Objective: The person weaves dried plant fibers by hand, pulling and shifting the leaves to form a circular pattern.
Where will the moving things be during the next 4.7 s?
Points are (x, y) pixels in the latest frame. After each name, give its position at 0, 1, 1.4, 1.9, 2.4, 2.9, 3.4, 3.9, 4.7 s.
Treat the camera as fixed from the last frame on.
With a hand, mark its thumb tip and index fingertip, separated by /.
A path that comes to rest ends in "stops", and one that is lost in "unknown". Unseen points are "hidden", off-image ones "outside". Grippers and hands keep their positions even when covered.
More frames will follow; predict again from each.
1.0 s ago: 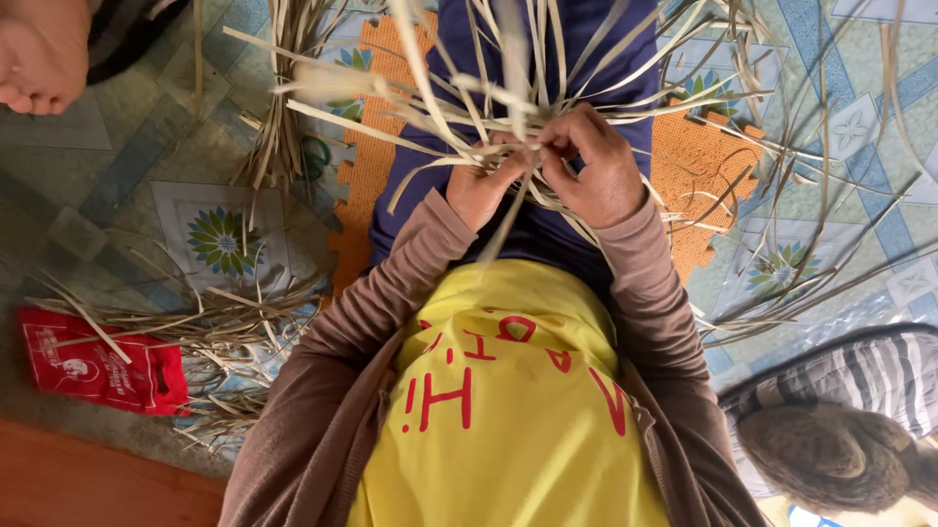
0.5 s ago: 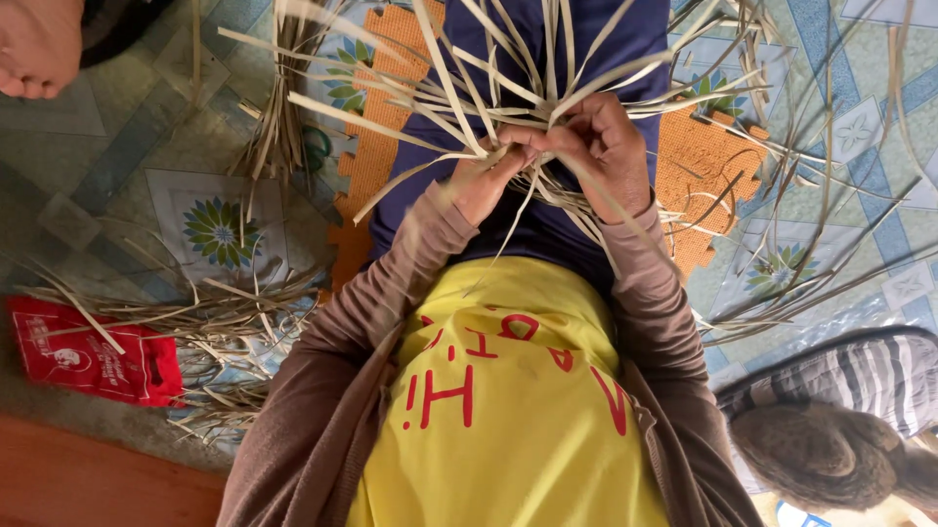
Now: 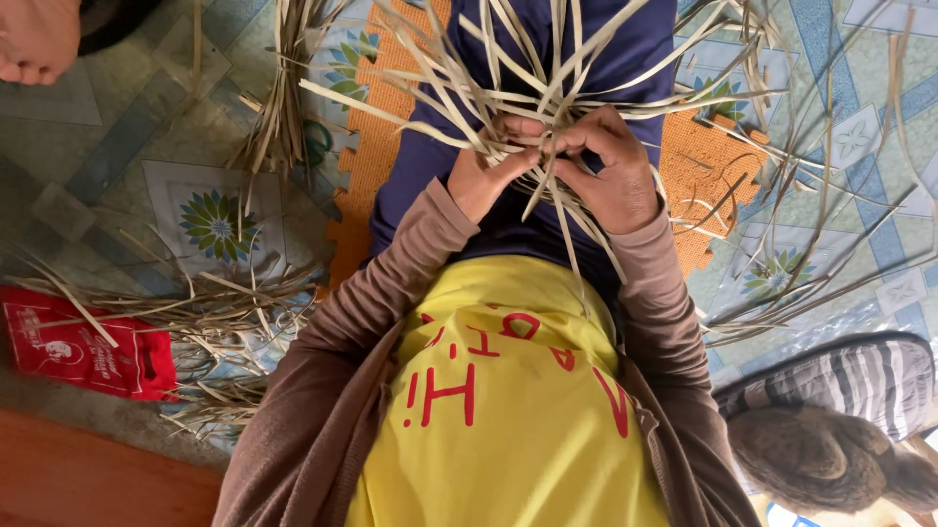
left hand: (540, 160)/(537, 131) (260, 115)/(118, 125) (360, 200)/(349, 191) (391, 292)/(370, 330) (536, 166)/(515, 166) (533, 161)/(532, 155) (537, 165)/(539, 155) (535, 162)/(538, 150) (542, 173)/(544, 161)
right hand: (547, 158)/(554, 142) (548, 176)/(570, 131) (538, 185)/(561, 137) (541, 187)/(541, 151) (540, 180)/(541, 134) (528, 170)/(530, 155) (558, 138)/(574, 118) (550, 167)/(566, 133) (543, 176)/(554, 158)

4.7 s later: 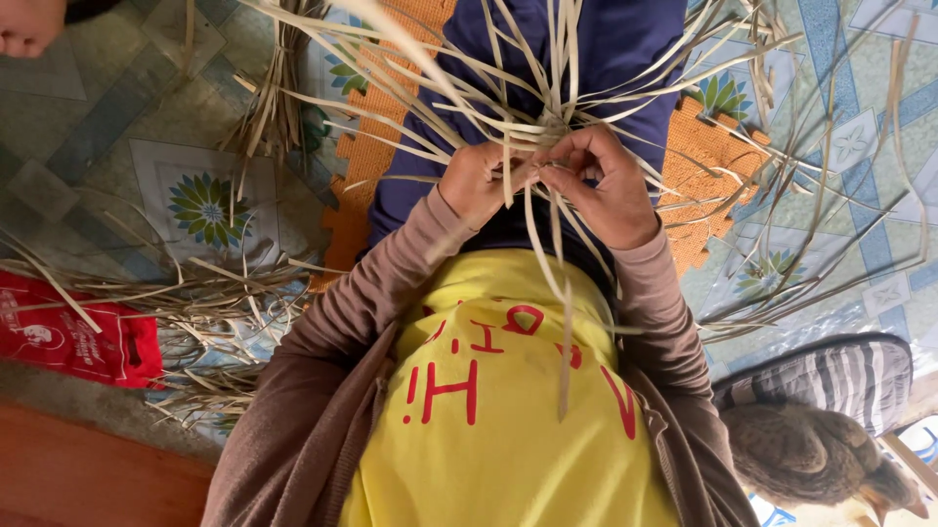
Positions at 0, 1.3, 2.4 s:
woven dried leaf piece with radiating strands: (548, 139) (536, 134) (524, 137)
left hand: (541, 167)/(544, 154) (540, 177)/(521, 161) (511, 167)/(507, 145)
right hand: (543, 170)/(554, 152) (565, 145)/(542, 142) (552, 148)/(542, 159)

